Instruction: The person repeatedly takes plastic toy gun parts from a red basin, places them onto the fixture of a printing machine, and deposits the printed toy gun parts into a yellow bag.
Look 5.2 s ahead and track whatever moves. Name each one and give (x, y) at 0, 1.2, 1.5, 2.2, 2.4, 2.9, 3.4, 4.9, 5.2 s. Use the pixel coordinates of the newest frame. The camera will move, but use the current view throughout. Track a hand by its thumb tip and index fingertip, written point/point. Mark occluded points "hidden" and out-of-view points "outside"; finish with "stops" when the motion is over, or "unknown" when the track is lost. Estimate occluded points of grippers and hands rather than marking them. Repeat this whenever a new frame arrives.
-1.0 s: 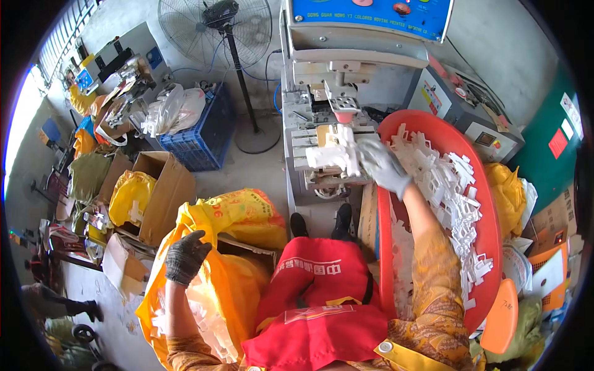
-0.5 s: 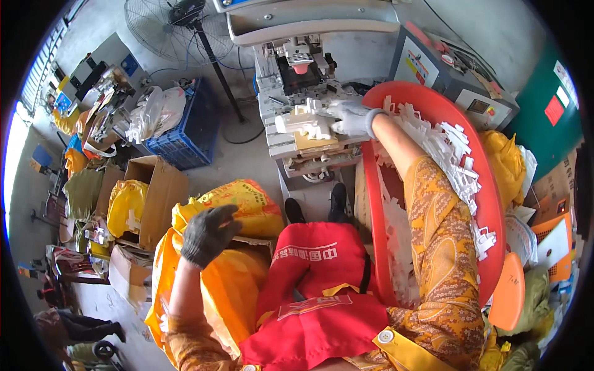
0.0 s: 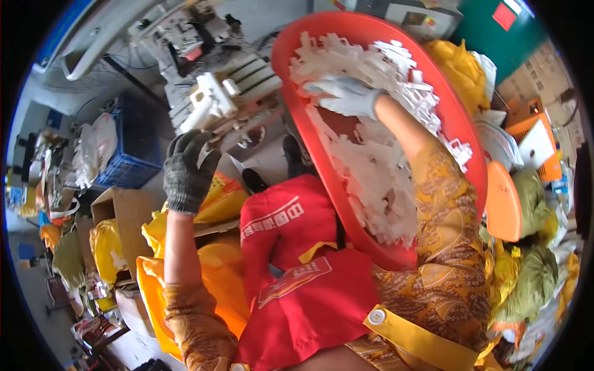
white plastic toy gun part: (208, 100) (208, 100) (208, 100) (168, 147) (137, 252) hidden hidden hidden hidden
white plastic toy gun part: hidden (310, 186) (318, 156) (233, 77) (216, 104) (214, 102) (214, 102) (210, 96) (141, 179)
white plastic toy gun part: hidden hidden hidden hidden hidden hidden hidden (322, 86) (197, 94)
left hand: (215, 151)/(206, 134) (294, 197)/(297, 188) (227, 165)/(214, 148) (164, 169)/(151, 153) (143, 282)/(130, 268) (144, 297)/(137, 287) (167, 254)/(162, 238) (202, 119)/(193, 101) (143, 218)/(130, 194)
right hand: (327, 106)/(312, 91) (337, 197)/(324, 178) (347, 172)/(339, 153) (270, 85)/(258, 67) (238, 94)/(223, 85) (351, 148)/(354, 124) (381, 167)/(392, 161) (350, 117)/(342, 96) (245, 92)/(235, 79)

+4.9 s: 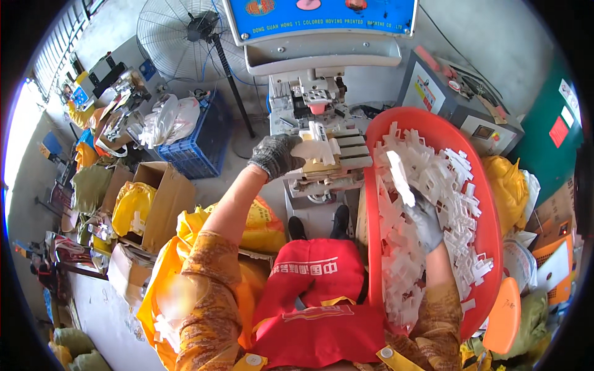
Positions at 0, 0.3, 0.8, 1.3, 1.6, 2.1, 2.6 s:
white plastic toy gun part: (316, 147) (237, 180) hidden hidden hidden hidden hidden
white plastic toy gun part: (400, 178) (316, 144) (320, 153) stops
left hand: (300, 161)/(298, 143) (218, 209)/(216, 184) (148, 315)/(142, 303) (181, 262)/(181, 248) (219, 261)/(219, 245) (227, 257)/(228, 242) (258, 245)/(258, 231)
right hand: (408, 207)/(408, 189) (343, 158)/(339, 144) (341, 163)/(325, 152) (394, 250)/(393, 244) (401, 264)/(401, 255) (436, 256)/(437, 259) (399, 277)/(410, 258)

